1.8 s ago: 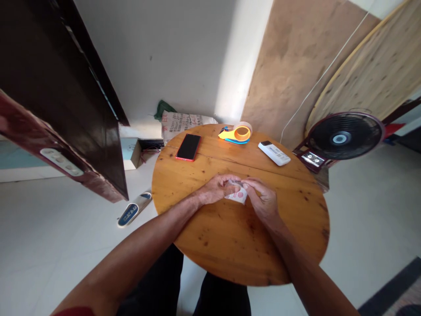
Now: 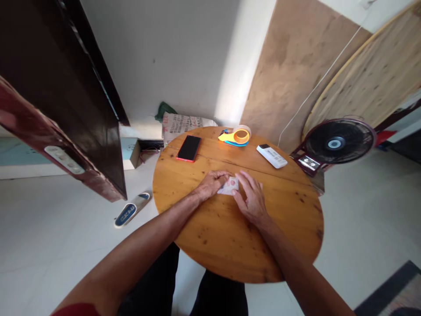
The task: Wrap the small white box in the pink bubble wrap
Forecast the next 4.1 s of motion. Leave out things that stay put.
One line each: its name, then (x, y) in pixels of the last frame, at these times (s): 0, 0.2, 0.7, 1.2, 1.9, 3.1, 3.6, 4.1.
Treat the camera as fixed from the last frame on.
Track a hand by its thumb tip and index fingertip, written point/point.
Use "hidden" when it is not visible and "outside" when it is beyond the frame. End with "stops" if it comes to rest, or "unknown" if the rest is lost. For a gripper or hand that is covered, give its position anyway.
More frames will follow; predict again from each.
right hand: (236, 191)/(235, 175) (235, 191)/(231, 180) (234, 189)/(232, 180) (234, 190)/(232, 179) (237, 190)/(235, 178) (235, 177)/(231, 183) (230, 192)/(229, 179) (230, 191)/(228, 180)

